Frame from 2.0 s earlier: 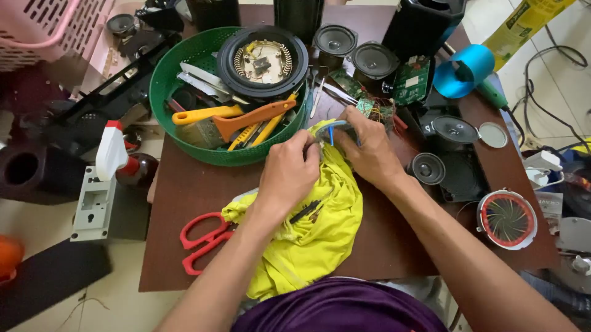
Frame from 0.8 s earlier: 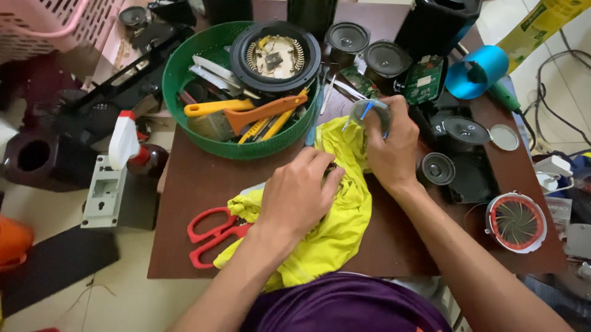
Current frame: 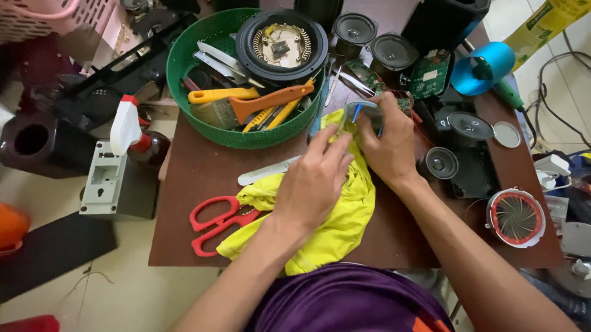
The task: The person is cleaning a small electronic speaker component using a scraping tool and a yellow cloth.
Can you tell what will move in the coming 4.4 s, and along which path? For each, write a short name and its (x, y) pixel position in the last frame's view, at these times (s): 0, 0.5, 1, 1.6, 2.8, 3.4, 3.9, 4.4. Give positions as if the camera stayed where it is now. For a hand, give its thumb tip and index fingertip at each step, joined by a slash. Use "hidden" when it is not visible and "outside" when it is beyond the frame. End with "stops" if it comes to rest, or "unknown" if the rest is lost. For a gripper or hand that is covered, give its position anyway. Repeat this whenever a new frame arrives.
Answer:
flat grey file: (268, 172) (300, 164) (298, 150) (334, 140) (335, 137) (333, 135) (339, 133) (340, 136)
left hand: (350, 157)/(349, 138) (284, 180)/(279, 171) (278, 171)/(269, 166) (309, 147)/(297, 152) (311, 144)/(299, 149) (308, 143)/(296, 152) (320, 140)/(308, 149) (318, 143)/(307, 149)
right hand: (359, 115)/(364, 104) (355, 117)/(356, 113) (366, 111)/(368, 108) (351, 122)/(353, 119) (354, 118)/(356, 117) stops

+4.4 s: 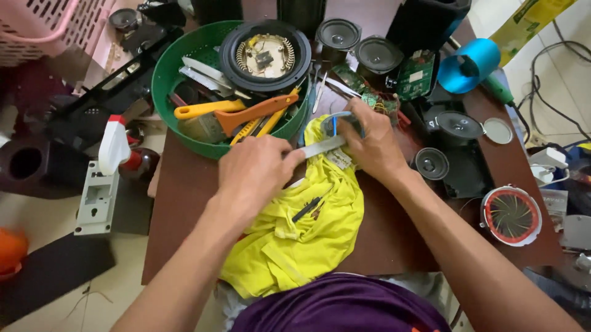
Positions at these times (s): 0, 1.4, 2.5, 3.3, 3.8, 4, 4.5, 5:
flat grey file: (319, 148) (314, 146) (320, 146) (310, 143) (287, 153) (291, 152) (304, 151) (304, 152)
left hand: (303, 153)/(294, 159) (296, 154)/(285, 163) (305, 153)/(296, 162) (292, 153)/(281, 164) (265, 171)/(256, 174) (269, 163)/(258, 174) (278, 171)/(289, 155) (276, 171)/(286, 168)
right hand: (339, 122)/(343, 122) (340, 120)/(345, 119) (339, 121)/(344, 120) (340, 121)/(343, 119) (341, 125)/(348, 112) (331, 126)/(337, 117) (325, 123)/(332, 121) (324, 126)/(331, 126)

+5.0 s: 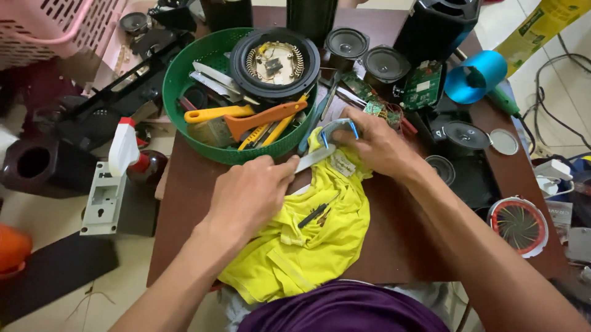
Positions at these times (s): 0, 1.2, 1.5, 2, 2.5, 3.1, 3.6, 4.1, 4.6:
flat grey file: (312, 159) (317, 164) (325, 157) (328, 156) (324, 158) (326, 159) (329, 153) (328, 155) (324, 155)
left hand: (283, 177)/(294, 174) (277, 181)/(297, 168) (290, 180)/(314, 166) (296, 172)/(319, 164) (291, 181)/(309, 175) (291, 181)/(310, 174) (295, 172)/(315, 164) (297, 166)/(318, 161) (290, 174)/(310, 168)

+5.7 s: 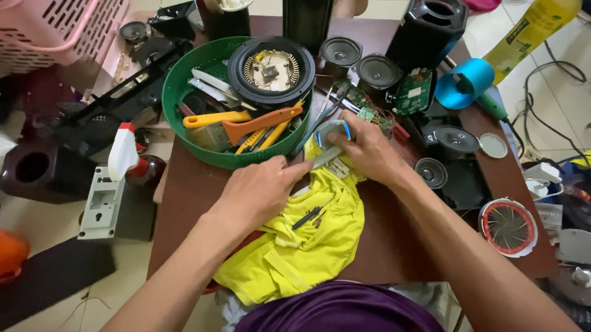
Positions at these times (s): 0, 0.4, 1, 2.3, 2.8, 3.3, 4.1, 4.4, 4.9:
round speaker grille with blue prongs: (332, 132) (334, 130) (330, 134) (332, 131) (347, 122) (343, 134) (353, 141) (348, 141) (346, 147)
flat grey file: (323, 159) (314, 159) (317, 161) (323, 157) (311, 149) (308, 148) (308, 131) (325, 141) (323, 137)
left hand: (288, 176)/(311, 169) (281, 185)/(300, 168) (290, 175)/(313, 167) (294, 178)/(316, 164) (282, 177)/(299, 162) (281, 179)/(294, 159) (298, 181)/(298, 146) (319, 172)/(320, 150) (325, 165)/(322, 158)
right hand: (325, 137)/(335, 134) (327, 135)/(334, 127) (326, 137)/(331, 133) (326, 132)/(333, 130) (343, 130)/(338, 103) (355, 128)/(352, 138) (350, 137)/(361, 130) (348, 141)/(355, 137) (343, 147)/(348, 143)

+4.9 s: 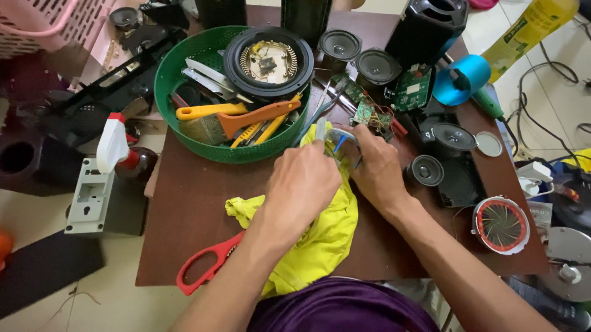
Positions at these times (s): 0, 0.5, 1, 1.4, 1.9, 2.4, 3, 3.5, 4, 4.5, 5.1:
round speaker grille with blue prongs: (343, 143) (337, 143) (339, 144) (340, 145) (340, 145) (342, 141) (364, 133) (363, 133) (364, 134) (349, 146) (348, 149)
flat grey file: (319, 133) (316, 145) (318, 135) (317, 154) (316, 146) (317, 162) (311, 119) (310, 129) stops
left hand: (322, 161)/(319, 153) (325, 178)/(324, 164) (323, 166)/(323, 156) (319, 191)/(322, 170) (323, 179)/(319, 164) (321, 204)/(319, 182) (308, 158)/(303, 137) (330, 173)/(328, 163) (332, 170)/(325, 171) (320, 147)/(325, 147) (323, 154)/(326, 156)
right hand: (340, 142)/(344, 138) (342, 143)/(341, 137) (349, 144)/(346, 139) (345, 143)/(348, 141) (341, 145)/(349, 142) (344, 140)/(351, 138) (365, 135)/(373, 130) (364, 126)/(368, 134) (380, 121)/(372, 132) (356, 141)/(351, 140) (350, 142)/(349, 139)

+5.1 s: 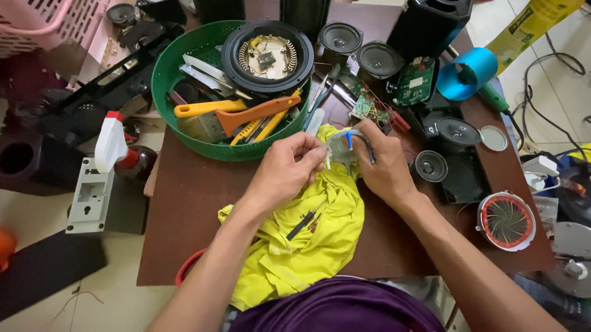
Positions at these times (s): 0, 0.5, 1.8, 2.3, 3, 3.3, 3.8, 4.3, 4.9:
round speaker grille with blue prongs: (349, 146) (347, 144) (344, 148) (355, 136) (351, 132) (351, 130) (348, 135) stops
flat grey file: (314, 124) (314, 124) (314, 124) (314, 124) (295, 154) (299, 150) (325, 161) (315, 170) (322, 168)
left hand: (322, 152)/(326, 154) (318, 149)/(321, 152) (321, 164)/(325, 165) (316, 165)/(317, 169) (286, 187)/(274, 173) (252, 176)/(280, 158) (299, 172)/(304, 168) (287, 178)/(290, 174) (295, 180)/(297, 174)
right hand: (350, 138)/(349, 136) (351, 138)/(351, 136) (346, 138)/(350, 140) (362, 130)/(365, 127) (345, 138)/(352, 120) (345, 138)/(352, 125) stops

